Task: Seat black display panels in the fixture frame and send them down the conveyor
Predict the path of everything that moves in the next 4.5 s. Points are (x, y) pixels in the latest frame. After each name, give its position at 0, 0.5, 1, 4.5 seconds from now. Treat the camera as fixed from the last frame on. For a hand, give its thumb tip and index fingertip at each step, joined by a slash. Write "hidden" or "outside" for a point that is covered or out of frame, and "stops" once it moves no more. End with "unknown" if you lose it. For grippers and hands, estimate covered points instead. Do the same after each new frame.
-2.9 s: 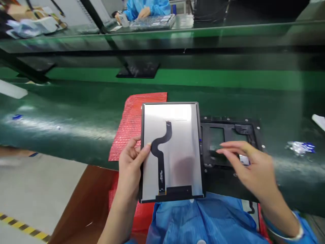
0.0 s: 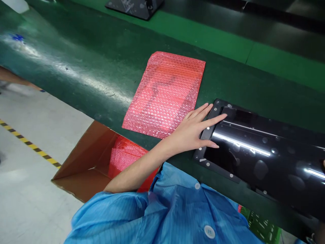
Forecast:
black display panel with silver back: (269, 155) (271, 152) (264, 154) outside
red bubble wrap bag: (167, 95) (167, 95) (167, 95) (145, 95)
left hand: (221, 151)/(226, 117) (218, 151)/(224, 125) (215, 137)/(222, 124) (161, 95)/(159, 84)

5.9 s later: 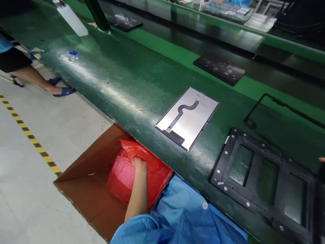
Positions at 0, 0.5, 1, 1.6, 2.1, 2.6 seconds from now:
black display panel with silver back: (188, 118) (188, 118) (188, 118) (193, 116) (198, 116) (220, 128)
thin black plastic bezel: (284, 122) (263, 180) (262, 178) (274, 182) (292, 186) (292, 186)

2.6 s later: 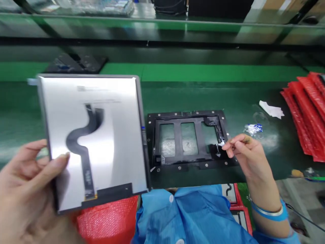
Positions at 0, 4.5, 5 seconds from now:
black display panel with silver back: (95, 141) (193, 144) (193, 141)
left hand: (72, 162)/(51, 144) (159, 153)/(162, 138) (194, 162)/(192, 143)

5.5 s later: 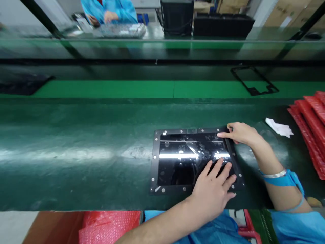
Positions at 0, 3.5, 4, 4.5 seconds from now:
black display panel with silver back: (196, 159) (198, 121) (177, 106) hidden
left hand: (238, 196)/(236, 178) (165, 137)/(173, 140) (140, 127)/(155, 129) (124, 126)/(140, 124)

